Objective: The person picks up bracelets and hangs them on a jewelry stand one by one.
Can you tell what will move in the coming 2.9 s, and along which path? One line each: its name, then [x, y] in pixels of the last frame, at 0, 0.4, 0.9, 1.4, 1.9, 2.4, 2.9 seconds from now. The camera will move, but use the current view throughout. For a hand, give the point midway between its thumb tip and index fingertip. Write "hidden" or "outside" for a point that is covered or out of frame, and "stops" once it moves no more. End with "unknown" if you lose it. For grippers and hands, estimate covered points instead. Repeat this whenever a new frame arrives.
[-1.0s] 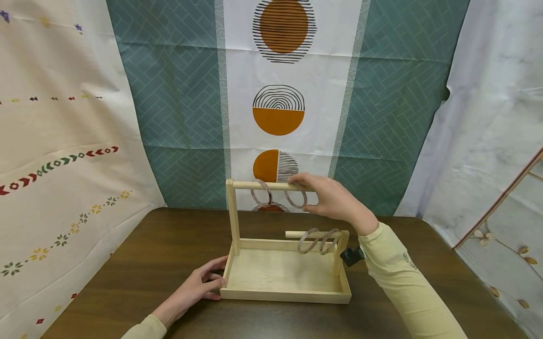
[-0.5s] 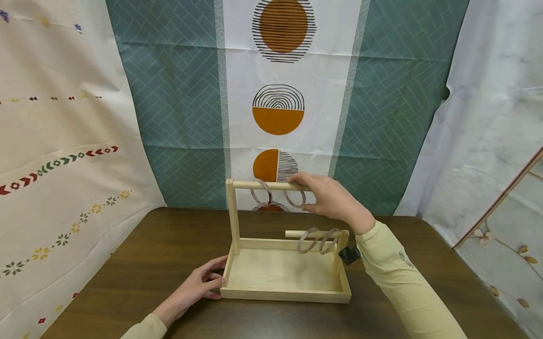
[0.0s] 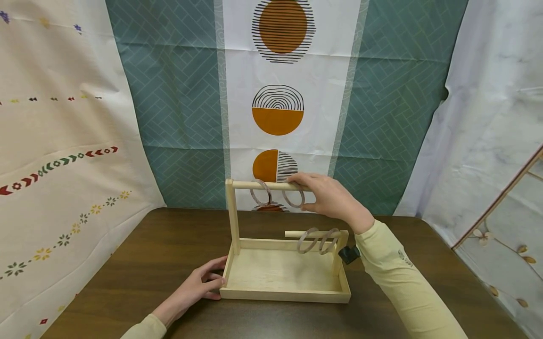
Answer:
right hand: [291, 197] [291, 197] [291, 197] [291, 197] [292, 196] [293, 194] [303, 191]

